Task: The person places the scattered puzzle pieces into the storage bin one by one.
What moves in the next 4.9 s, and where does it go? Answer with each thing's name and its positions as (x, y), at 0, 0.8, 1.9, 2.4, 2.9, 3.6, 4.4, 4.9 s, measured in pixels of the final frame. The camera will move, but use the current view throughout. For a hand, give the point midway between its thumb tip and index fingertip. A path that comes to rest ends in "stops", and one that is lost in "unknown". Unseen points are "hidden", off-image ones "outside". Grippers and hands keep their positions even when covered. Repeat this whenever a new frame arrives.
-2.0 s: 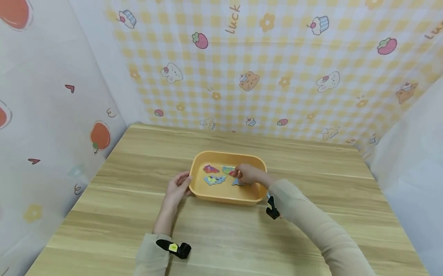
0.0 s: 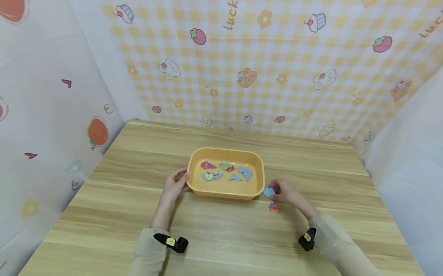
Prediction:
larger light-blue puzzle piece: (269, 192) (273, 173) (240, 166) (223, 167) (216, 179) (210, 186) stops
right hand: (269, 194) (274, 176) (242, 165) (226, 168) (216, 177) (211, 182) (249, 163) (268, 188)

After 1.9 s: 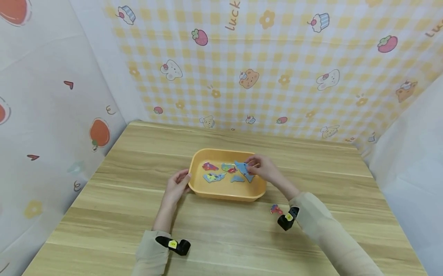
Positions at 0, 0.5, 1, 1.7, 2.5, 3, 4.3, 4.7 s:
larger light-blue puzzle piece: (242, 167) (225, 169) (217, 181) (212, 187) stops
red and purple puzzle piece: (277, 210) (277, 210) (277, 210) (277, 210) (277, 210) (277, 210) (274, 212) (278, 193)
right hand: (244, 166) (228, 169) (218, 179) (213, 183) (251, 165) (270, 190) (272, 214) (276, 196)

